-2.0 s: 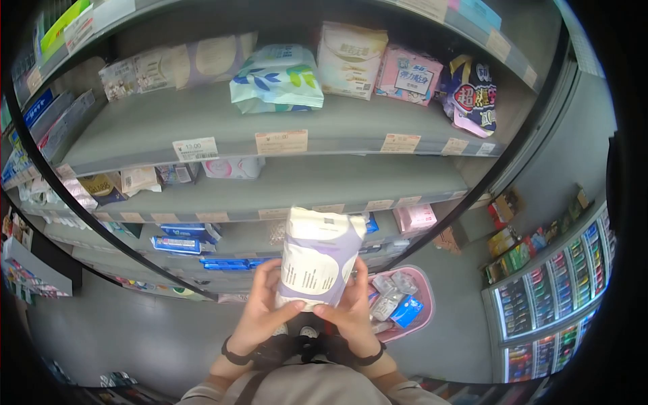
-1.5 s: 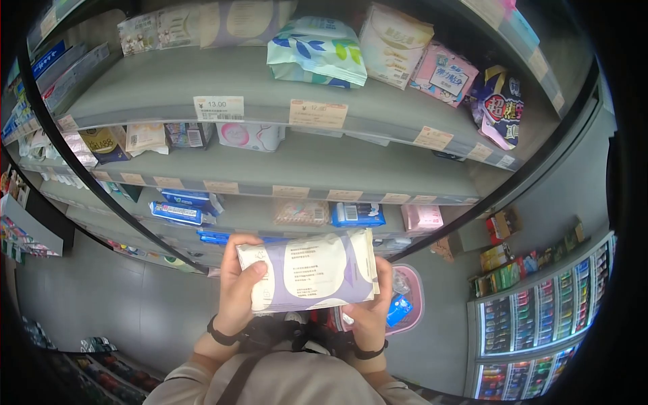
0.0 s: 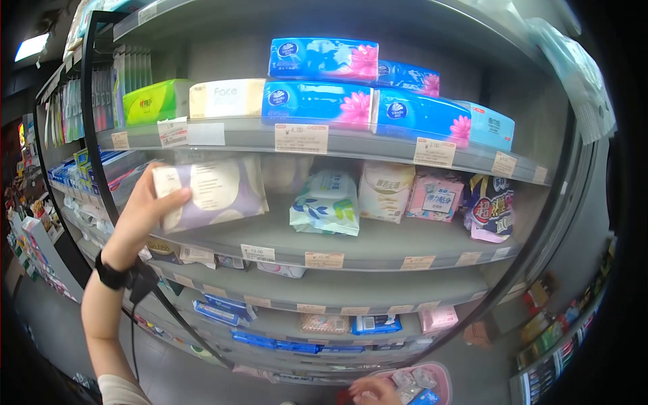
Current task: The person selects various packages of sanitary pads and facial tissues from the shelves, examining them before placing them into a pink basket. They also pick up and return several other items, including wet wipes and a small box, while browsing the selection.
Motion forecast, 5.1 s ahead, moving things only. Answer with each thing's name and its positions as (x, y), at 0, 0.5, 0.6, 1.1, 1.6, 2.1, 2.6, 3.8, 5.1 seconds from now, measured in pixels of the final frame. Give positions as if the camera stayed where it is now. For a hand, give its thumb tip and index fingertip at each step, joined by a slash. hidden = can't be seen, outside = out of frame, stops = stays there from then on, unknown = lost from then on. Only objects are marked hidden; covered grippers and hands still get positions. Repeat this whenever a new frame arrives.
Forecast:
purple and cream pad pack: (211, 191) (241, 185) (248, 183) (266, 179) stops
white Kotex cotton pad pack: (404, 379) (404, 379) (404, 379) (404, 379) (404, 379) (404, 379) (404, 379) (391, 386) (326, 367)

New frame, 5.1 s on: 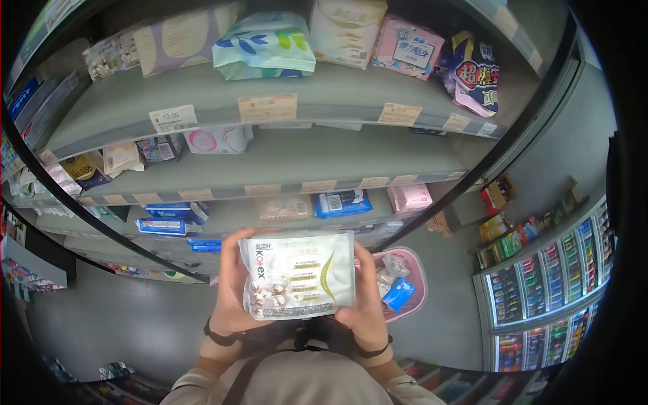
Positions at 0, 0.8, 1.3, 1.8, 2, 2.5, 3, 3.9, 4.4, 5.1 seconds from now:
white Kotex cotton pad pack: (299, 275) (318, 276) (298, 272) (291, 270) (295, 254) (128, 223) (84, 79) (114, 60) stops
left hand: (289, 318)/(251, 225) (321, 308)/(283, 251) (294, 306)/(263, 260) (284, 305)/(251, 252) (280, 307)/(248, 237) (100, 259)/(86, 207) (66, 80)/(70, 57) (61, 89)/(67, 60) (173, 307)/(161, 295) (218, 294)/(218, 279)
right hand: (327, 312)/(353, 239) (369, 296)/(322, 264) (326, 296)/(324, 245) (322, 295)/(326, 242) (281, 319)/(317, 257) (338, 297)/(349, 283) (362, 294)/(366, 281) (376, 294)/(387, 290) (352, 279)/(356, 283) (359, 283)/(360, 283)

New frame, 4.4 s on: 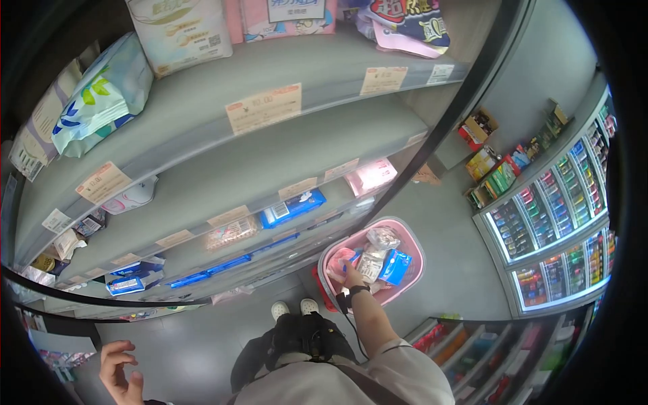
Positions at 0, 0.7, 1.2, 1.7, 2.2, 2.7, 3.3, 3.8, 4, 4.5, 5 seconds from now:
pink, blue and yellow Sofy pad pack: (342, 262) (346, 264) (342, 263) (340, 266) (330, 268) (253, 320) (247, 311) (245, 314) (252, 317) (262, 307) (265, 319)
left hand: (138, 373)/(131, 362) (170, 353)/(166, 339) (168, 355)/(169, 344) (163, 361)/(163, 349) (230, 333)/(222, 304) (203, 309)/(235, 280) (203, 301)/(230, 283) (230, 350)/(218, 280) (213, 345)/(225, 286) (218, 344)/(210, 303) (267, 346)/(236, 291)
right hand: (340, 266)/(348, 266) (347, 271)/(349, 268) (342, 258)/(357, 251) (343, 260)/(353, 258) (371, 262)/(369, 263) (297, 339)/(309, 283) (284, 342)/(283, 298) (278, 349)/(289, 279) (282, 348)/(293, 280) (294, 304)/(310, 271) (298, 341)/(295, 267)

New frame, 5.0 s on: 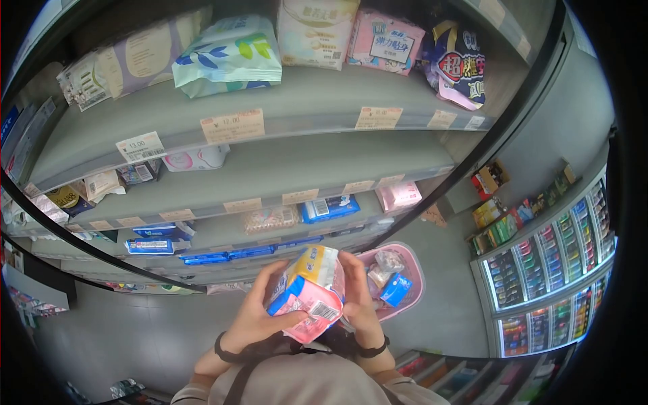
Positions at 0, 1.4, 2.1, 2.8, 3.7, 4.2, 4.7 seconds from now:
pink, blue and yellow Sofy pad pack: (309, 293) (438, 65) (401, 63) stops
white Kotex cotton pad pack: (390, 260) (390, 260) (390, 260) (393, 259) (375, 260) (334, 272) (282, 295)
left hand: (308, 318)/(287, 264) (268, 330)/(269, 306) (265, 327)/(266, 306) (288, 310)/(289, 292) (304, 292)/(306, 275) (313, 300)/(305, 258) (259, 307)/(252, 276)
right hand: (344, 310)/(342, 251) (463, 82)/(489, 59) (468, 127)/(481, 110) (395, 259)/(387, 263) (373, 273)/(373, 260) (341, 297)/(350, 259) (307, 306)/(316, 261)

